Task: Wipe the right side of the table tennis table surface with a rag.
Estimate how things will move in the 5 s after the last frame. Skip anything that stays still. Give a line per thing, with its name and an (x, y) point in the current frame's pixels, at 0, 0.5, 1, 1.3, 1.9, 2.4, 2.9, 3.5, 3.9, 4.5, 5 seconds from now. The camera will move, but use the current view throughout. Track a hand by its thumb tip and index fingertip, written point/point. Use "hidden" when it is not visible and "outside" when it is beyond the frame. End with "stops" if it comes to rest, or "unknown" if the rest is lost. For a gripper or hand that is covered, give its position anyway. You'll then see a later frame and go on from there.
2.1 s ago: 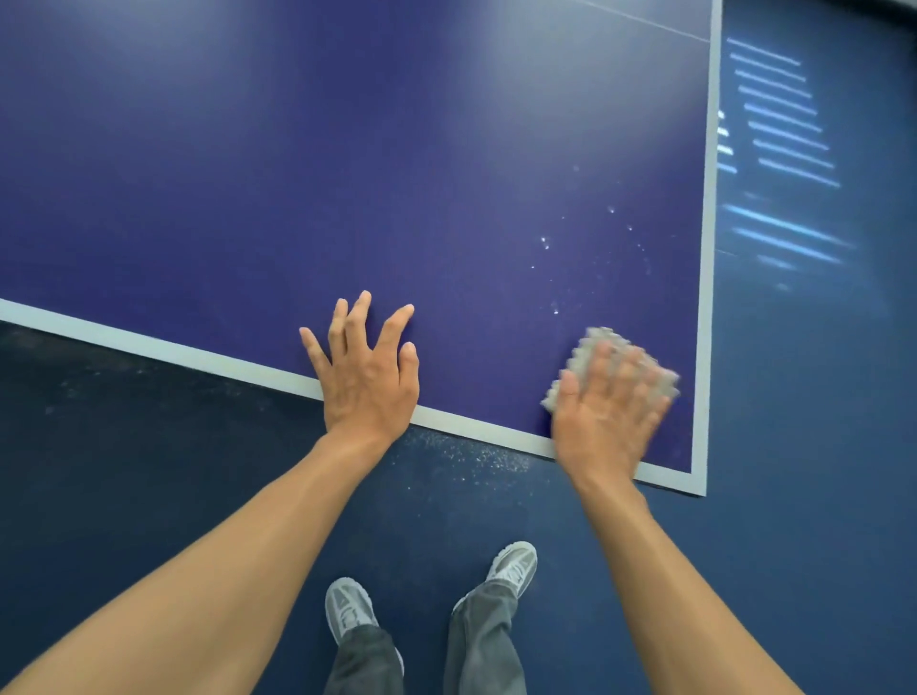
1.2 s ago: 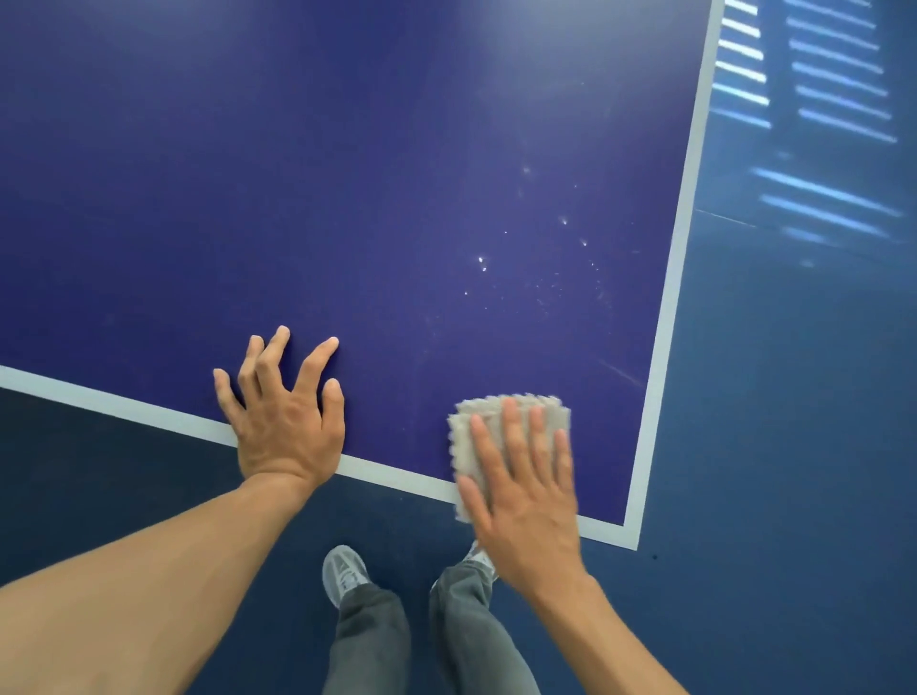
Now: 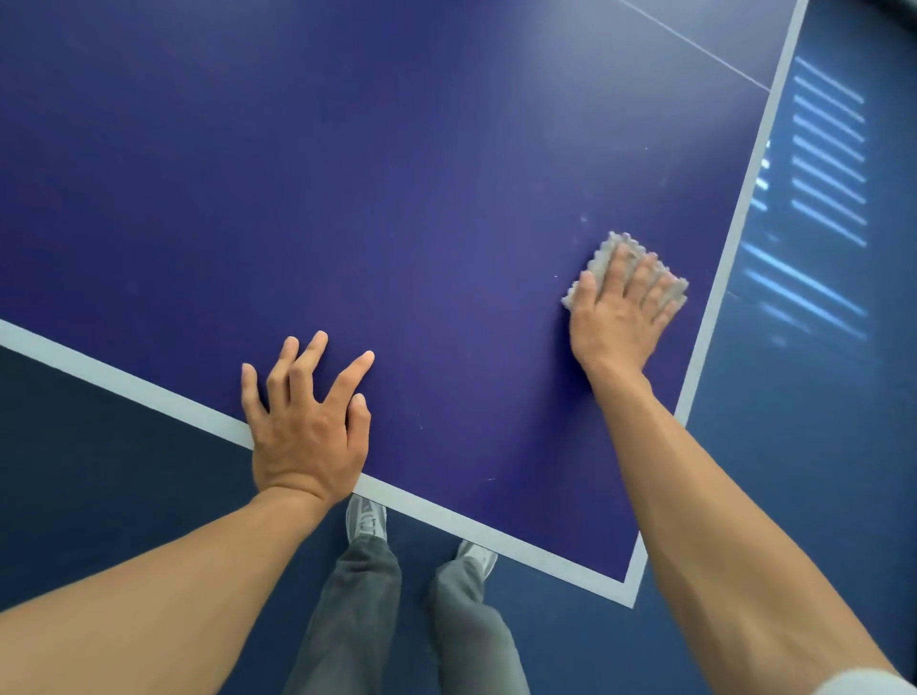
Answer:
grey rag with scalloped edges: (625, 285) (599, 390) (423, 411) (544, 465) (435, 412) (123, 377) (513, 510) (680, 249) (573, 298) (562, 163) (670, 150)
left hand: (350, 391)/(355, 350) (354, 391)/(354, 349) (331, 391)/(325, 340) (330, 390)/(335, 350) (263, 418)/(248, 380) (119, 534)/(109, 489) (415, 452)/(399, 412) (507, 368)/(488, 329) (505, 369)/(483, 328) stops
right hand: (592, 277)/(629, 251) (572, 416)/(566, 365) (407, 466)/(387, 412) (524, 511)/(510, 453) (390, 441)/(413, 378) (103, 443)/(84, 383) (503, 549)/(482, 494) (654, 252)/(678, 220) (549, 318)/(543, 273) (534, 168)/(553, 133) (650, 160)/(647, 128)

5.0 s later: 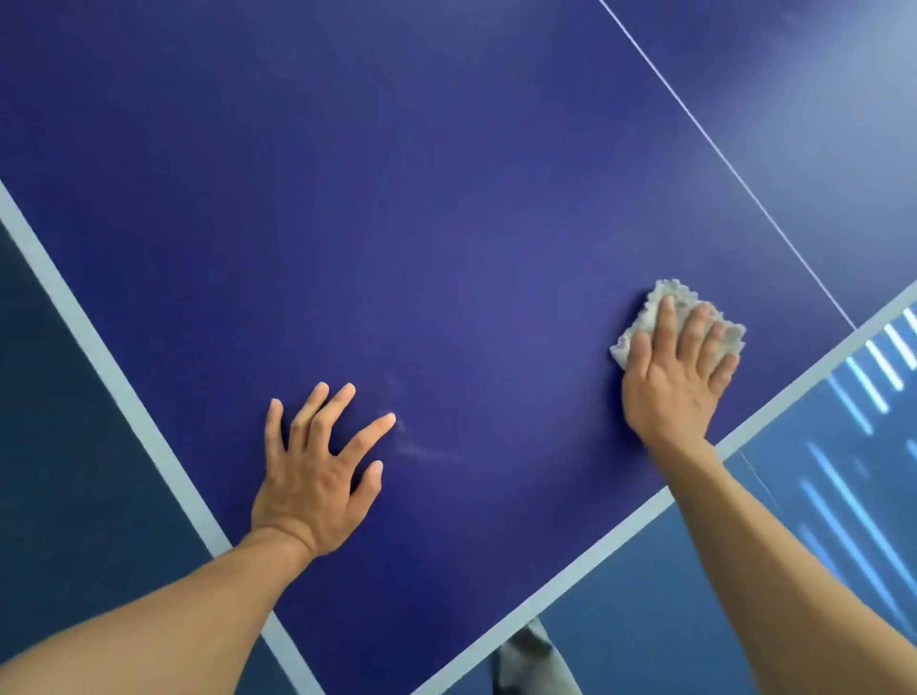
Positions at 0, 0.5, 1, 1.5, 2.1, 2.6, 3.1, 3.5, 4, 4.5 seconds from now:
grey rag with scalloped edges: (678, 337) (492, 352) (486, 202) (503, 349) (410, 555) (749, 327) (774, 337) (753, 149) (707, 356) (591, 328)
left hand: (373, 459)/(377, 412) (375, 457)/(379, 408) (366, 451)/(356, 399) (325, 438)/(324, 402) (305, 435)/(317, 400) (458, 408)/(443, 381) (622, 349)/(598, 322) (617, 348)/(593, 322) (602, 374)/(576, 354) (417, 619)/(368, 632)
right hand: (646, 336)/(670, 301) (473, 380)/(465, 336) (453, 216)/(461, 172) (489, 382)/(462, 337) (419, 601)/(377, 563) (725, 355)/(707, 310) (763, 365)/(737, 322) (727, 164)/(725, 123) (697, 389)/(670, 347) (563, 359)/(559, 309)

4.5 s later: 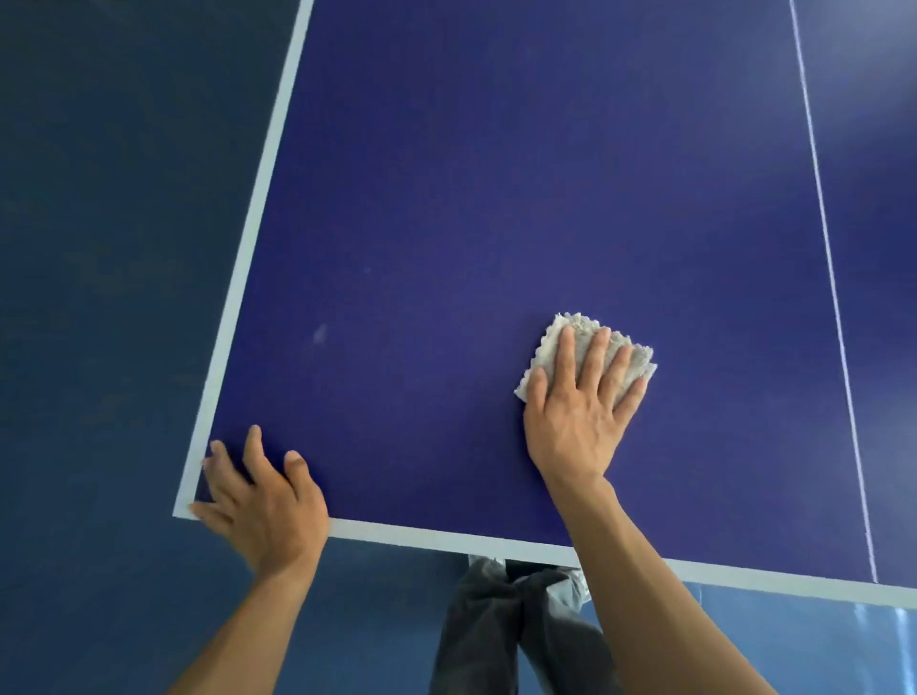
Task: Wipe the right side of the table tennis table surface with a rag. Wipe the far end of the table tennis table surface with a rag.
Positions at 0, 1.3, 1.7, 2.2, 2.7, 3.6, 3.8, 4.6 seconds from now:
grey rag with scalloped edges: (586, 368) (686, 517) outside outside outside outside outside outside
left hand: (287, 465)/(252, 441) (614, 509)/(605, 473) (892, 584)/(873, 536) outside outside outside outside outside
right hand: (544, 373)/(573, 336) (657, 543)/(649, 487) outside outside outside outside outside outside

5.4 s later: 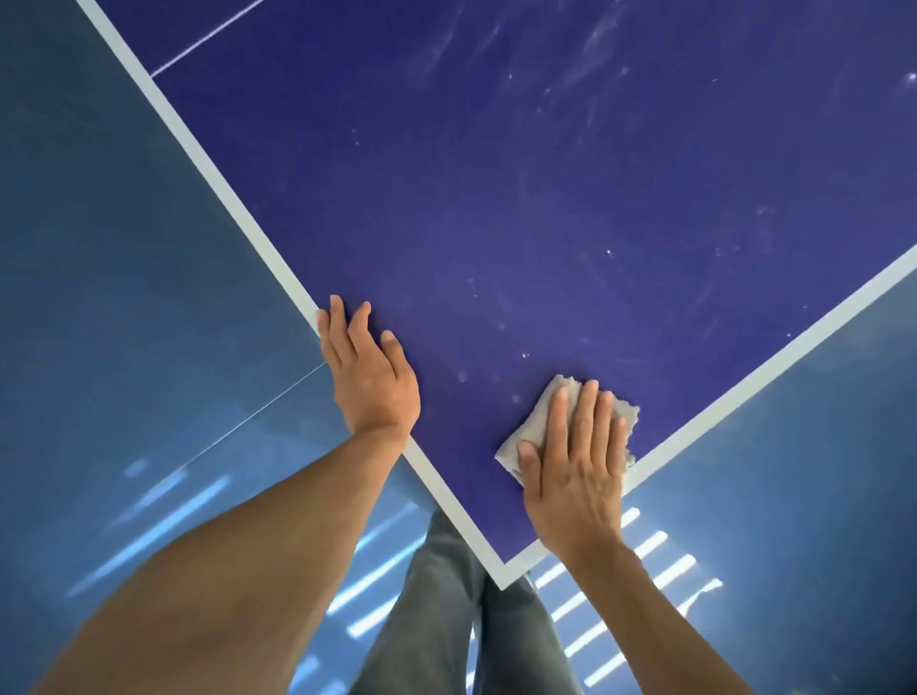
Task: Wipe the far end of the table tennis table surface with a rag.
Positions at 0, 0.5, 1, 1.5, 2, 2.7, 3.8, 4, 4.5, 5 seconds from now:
grey rag with scalloped edges: (567, 434) (547, 462) (400, 178) (499, 384) (268, 138) (225, 51) (350, 4) (332, 32) outside (401, 182)
left hand: (379, 332)/(362, 304) (372, 336)/(361, 307) (363, 342)/(347, 307) (352, 347)/(329, 317) (354, 355)/(335, 321) (354, 352)/(338, 320) (367, 274)/(349, 254) stops
right hand: (533, 437)/(569, 394) (513, 470)/(552, 425) (368, 190)/(393, 135) (500, 432)/(457, 385) (245, 166)/(238, 113) (202, 76)/(196, 25) (322, 25)/outside (300, 54)/outside (337, 6)/outside (393, 219)/(363, 183)

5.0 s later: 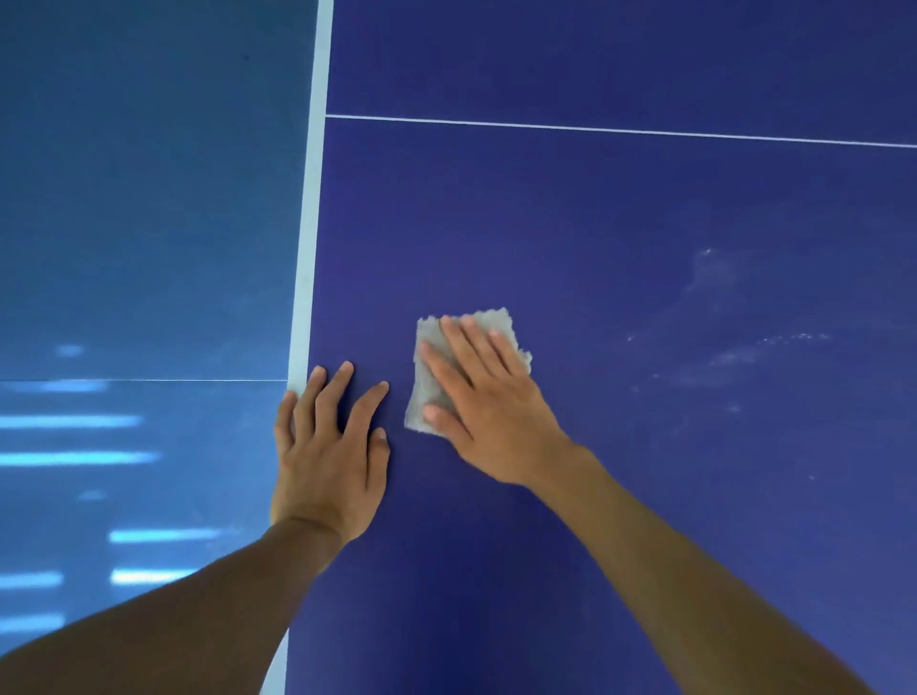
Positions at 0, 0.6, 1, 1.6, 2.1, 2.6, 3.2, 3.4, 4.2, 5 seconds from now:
grey rag with scalloped edges: (467, 370) (581, 314) (547, 669) outside outside outside outside outside (774, 669) (756, 577)
left hand: (372, 428)/(369, 387) (367, 429)/(369, 386) (359, 428)/(363, 384) outside outside outside outside outside/(629, 679) outside/(602, 682) (637, 665)/(597, 608)
right hand: (434, 401)/(434, 342) (542, 313)/(592, 274) outside/(502, 640) outside outside/(576, 639) outside/(636, 689) outside outside/(799, 693) outside/(736, 632) (740, 619)/(719, 533)

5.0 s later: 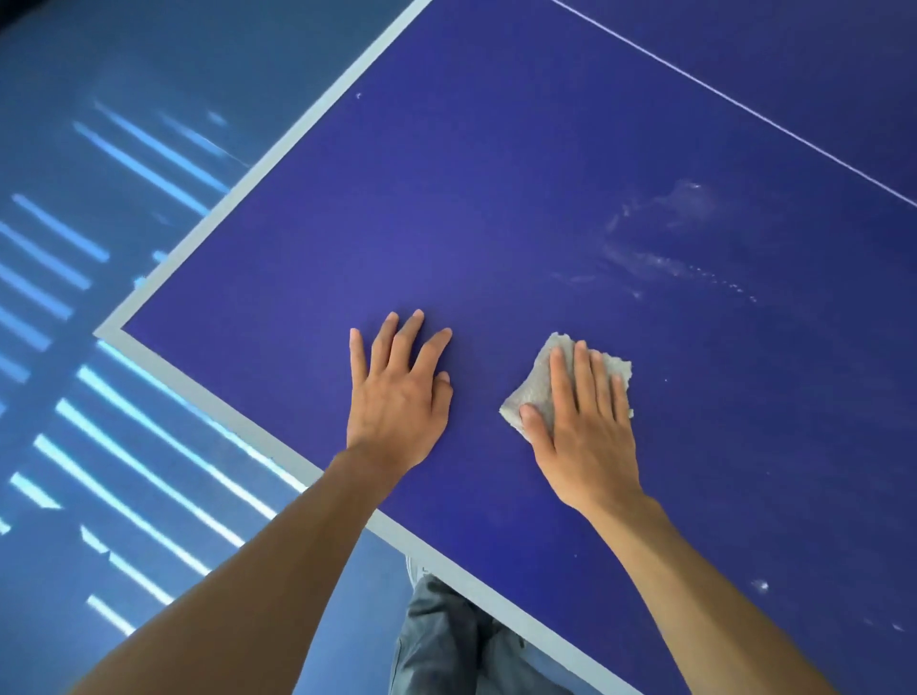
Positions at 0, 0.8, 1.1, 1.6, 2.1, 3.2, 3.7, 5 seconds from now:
grey rag with scalloped edges: (567, 391) (734, 328) (638, 251) (747, 189) (690, 200) (466, 143) (670, 250) (417, 312)
left hand: (435, 368)/(436, 332) (463, 333)/(459, 301) (465, 335)/(457, 302) (459, 339)/(454, 305) (468, 325)/(455, 305) (463, 338)/(462, 304) (445, 335)/(447, 305) (322, 419)/(305, 385)
right hand: (533, 404)/(563, 354) (696, 328)/(734, 304) (606, 242)/(654, 218) (720, 172)/(771, 162) (670, 209)/(681, 177) (440, 151)/(446, 116) (647, 239)/(670, 218) (387, 330)/(399, 281)

